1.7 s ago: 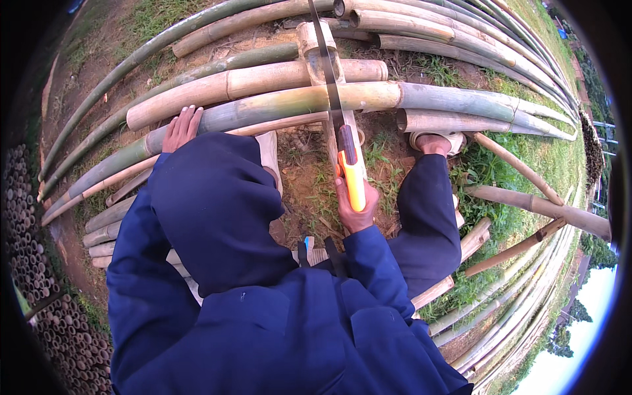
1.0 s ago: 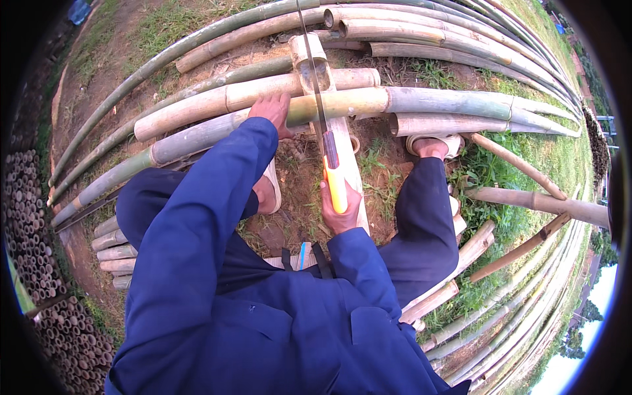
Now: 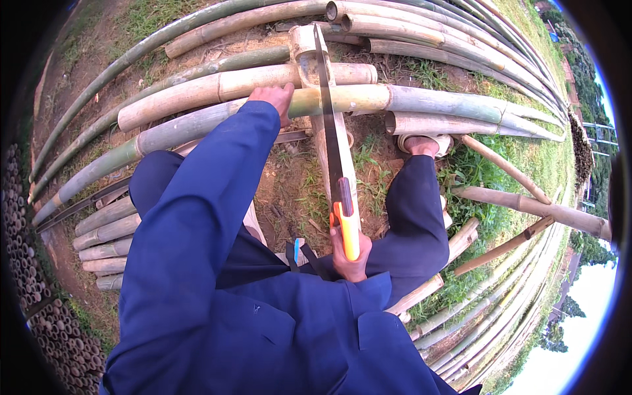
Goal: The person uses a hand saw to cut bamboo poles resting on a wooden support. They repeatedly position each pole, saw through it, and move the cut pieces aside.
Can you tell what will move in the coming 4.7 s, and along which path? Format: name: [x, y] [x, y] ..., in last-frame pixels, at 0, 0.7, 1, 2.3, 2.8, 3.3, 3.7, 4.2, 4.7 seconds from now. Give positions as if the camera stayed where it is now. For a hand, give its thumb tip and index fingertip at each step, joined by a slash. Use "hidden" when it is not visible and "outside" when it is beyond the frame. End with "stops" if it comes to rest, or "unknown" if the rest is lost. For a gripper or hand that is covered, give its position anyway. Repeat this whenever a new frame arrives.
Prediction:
hand saw with orange handle: [337, 166] [336, 143] [344, 167] [327, 137] [338, 162] [342, 187] [329, 112] [336, 160] [341, 174]
long green-grey bamboo pole: [388, 97] [383, 93] [385, 93] [380, 87] [384, 90] [383, 88] [383, 87] [384, 89] [382, 83]
right hand: [332, 231]/[335, 220] [337, 211]/[340, 208] [341, 234]/[347, 222] [329, 203]/[330, 203] [337, 224]/[339, 217] [340, 247]/[342, 238] [333, 175]/[334, 171] [331, 223]/[337, 212] [339, 241]/[341, 235]

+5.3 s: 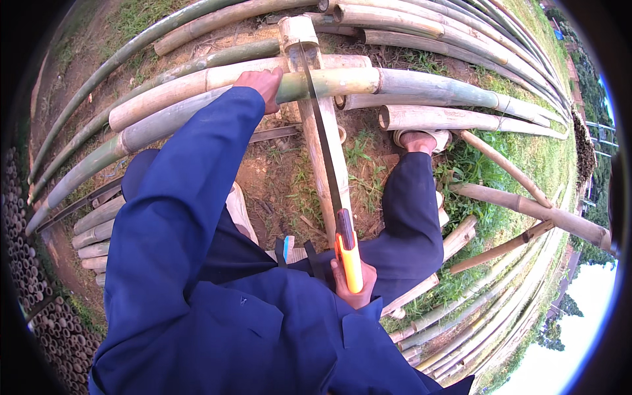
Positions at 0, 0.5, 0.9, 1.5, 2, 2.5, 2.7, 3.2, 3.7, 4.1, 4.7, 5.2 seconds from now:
hand saw with orange handle: [337, 199] [301, 138] [327, 203] [320, 192] [322, 187] [321, 189] [303, 108] [306, 109] [313, 120] [304, 124] [310, 149] [306, 121]
long green-grey bamboo pole: [379, 81] [364, 92] [369, 88] [367, 88] [367, 88] [365, 86] [368, 89] [374, 90] [368, 91] [359, 86] [359, 85] [364, 84]
left hand: [273, 105]/[272, 80] [256, 120]/[254, 93] [264, 116]/[262, 89] [262, 117]/[258, 88] [267, 119]/[262, 92] [264, 117]/[262, 87] [265, 118]/[262, 92] [266, 117]/[263, 89] [269, 116]/[262, 86] [272, 111]/[257, 85] [260, 85]/[243, 90] [267, 83]/[249, 89]
right hand: [331, 260]/[336, 247] [304, 200]/[307, 202] [323, 260]/[328, 251] [318, 256]/[321, 254] [318, 250]/[322, 238] [315, 255]/[323, 239] [299, 169]/[310, 176] [302, 173]/[311, 179] [308, 177]/[317, 176] [301, 174]/[310, 166] [303, 214]/[312, 206] [300, 181]/[309, 175]

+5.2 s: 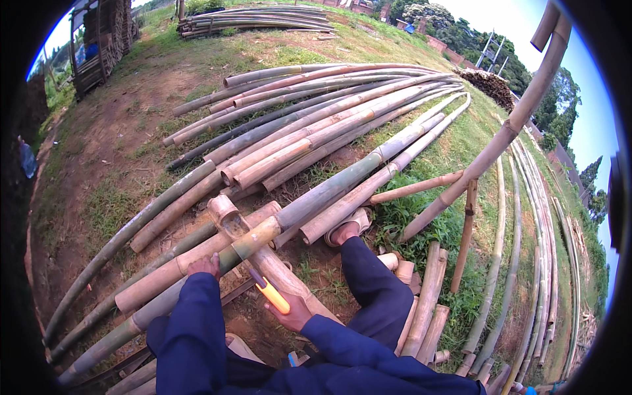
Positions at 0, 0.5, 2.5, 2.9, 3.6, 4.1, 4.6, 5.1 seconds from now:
hand saw with orange handle: [249, 268] [248, 265] [250, 261] [267, 282] [260, 279] [255, 275] [251, 271] [249, 266]
left hand: [218, 255]/[209, 263] [217, 257]/[209, 265] [228, 260]/[218, 266] [234, 265]/[219, 270] [228, 264]/[216, 271] stops
right hand: [266, 306]/[271, 300] [264, 302]/[268, 295] [268, 295]/[270, 291] [291, 316]/[289, 309] [283, 316]/[282, 310] [280, 313]/[278, 307] [277, 310]/[279, 305] [273, 304]/[275, 300]

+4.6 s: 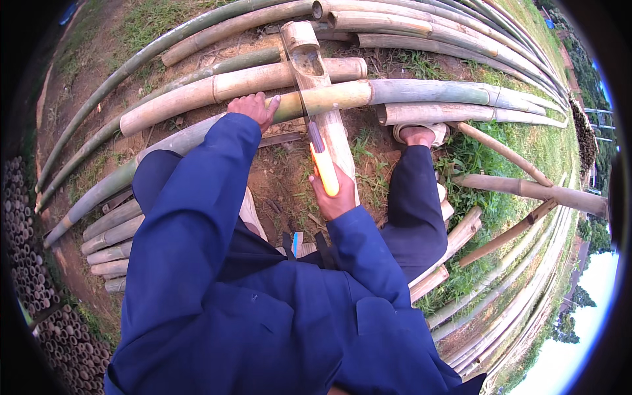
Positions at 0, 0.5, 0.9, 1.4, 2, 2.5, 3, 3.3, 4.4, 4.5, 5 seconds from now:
hand saw with orange handle: [308, 121] [309, 115] [316, 133] [313, 136] [311, 123] [305, 117] [310, 116] [333, 194] [366, 190] [404, 181] [478, 253]
long green-grey bamboo pole: [371, 92] [373, 93] [376, 93] [371, 95] [391, 95] [394, 93] [386, 84] [369, 80] [380, 90] stops
cut green bamboo section: hidden hidden hidden hidden hidden hidden hidden hidden [183, 145] [183, 140] [217, 144]
left hand: [280, 100]/[260, 105] [279, 98]/[260, 103] [282, 100]/[263, 103] [281, 107]/[261, 111] [273, 131]/[262, 104] [272, 133]/[263, 106] [271, 133]/[265, 106] [265, 130]/[258, 106] [266, 130]/[261, 108] [264, 124]/[260, 102] [272, 96]/[269, 81]
right hand: [315, 182]/[320, 176] [315, 172]/[319, 169] [322, 185]/[326, 183] [319, 184]/[323, 180] [307, 175]/[317, 173] [302, 163]/[311, 154] [308, 167]/[315, 169] [336, 246]/[341, 236] [371, 259]/[377, 252] [395, 266]/[403, 256] [443, 301]/[449, 296]

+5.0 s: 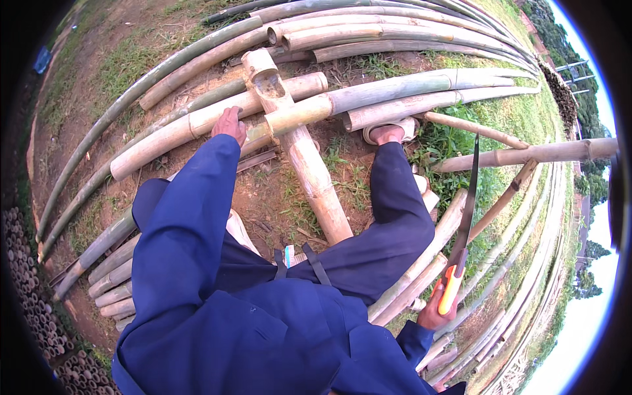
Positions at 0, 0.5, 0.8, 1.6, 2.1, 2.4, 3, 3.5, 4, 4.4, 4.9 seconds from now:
hand saw with orange handle: [465, 232] [425, 251] [432, 214] [435, 203] stops
long green-grey bamboo pole: [355, 97] [380, 91] [387, 91] [296, 91] [321, 105] [350, 96] [419, 89] [422, 88] [399, 81] [341, 88] [331, 111]
left hand: [244, 123]/[240, 109] [292, 131]/[283, 101] [288, 133]/[281, 106] [162, 169]/[159, 136] [126, 182]/[127, 162] [237, 82]/[236, 59] [306, 122]/[294, 87] [311, 124]/[298, 101] [236, 135]/[226, 105] [126, 166]/[121, 156] [137, 189]/[135, 180]
right hand: [442, 286]/[447, 280] [394, 284]/[397, 283] [372, 273]/[377, 269] [392, 276]/[404, 266] [421, 272]/[431, 264] [403, 237]/[429, 229] [395, 233]/[423, 228] [396, 233]/[424, 228] [395, 229]/[424, 223] [395, 231]/[424, 224] [405, 236]/[435, 229]

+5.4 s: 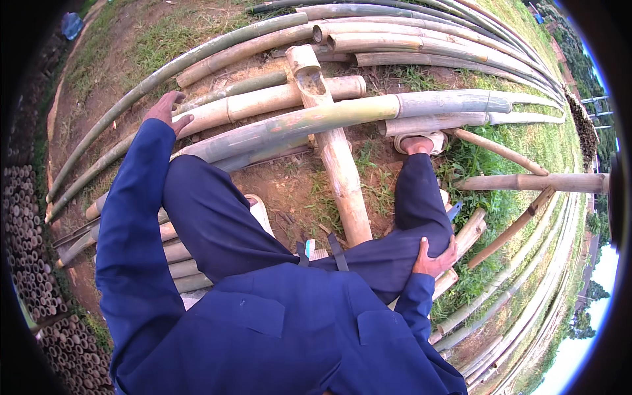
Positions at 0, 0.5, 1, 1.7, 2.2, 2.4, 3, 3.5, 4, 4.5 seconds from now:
long green-grey bamboo pole: [351, 112] [351, 112] [313, 129] [267, 130] [238, 107] stops
cut green bamboo section: [227, 165] [227, 165] [227, 165] [227, 165] [227, 165] [169, 189] [173, 192] [164, 197] [174, 188] [177, 190]
thin tan bamboo stick: hidden hidden hidden hidden hidden hidden hidden [134, 198] [157, 184] [165, 180]
flat split bamboo slat: hidden hidden [120, 176] [120, 176] [120, 176] [120, 176] [120, 176] [151, 167] [188, 154] [188, 154]
left hand: [190, 118]/[183, 97] [307, 151]/[291, 144] [273, 145]/[273, 164] [309, 162]/[303, 168] [177, 170]/[175, 172] [217, 161]/[212, 157] [234, 153]/[221, 154] [217, 141]/[203, 139] [213, 156]/[204, 156] [218, 160]/[205, 157]
right hand: [424, 239]/[454, 235] [387, 156]/[405, 126] [383, 131]/[371, 101] [307, 131]/[293, 109] [268, 134]/[264, 124] [276, 137]/[271, 125] [270, 142]/[262, 126] [246, 139]/[237, 116] [275, 155]/[272, 132] [281, 172]/[283, 155]

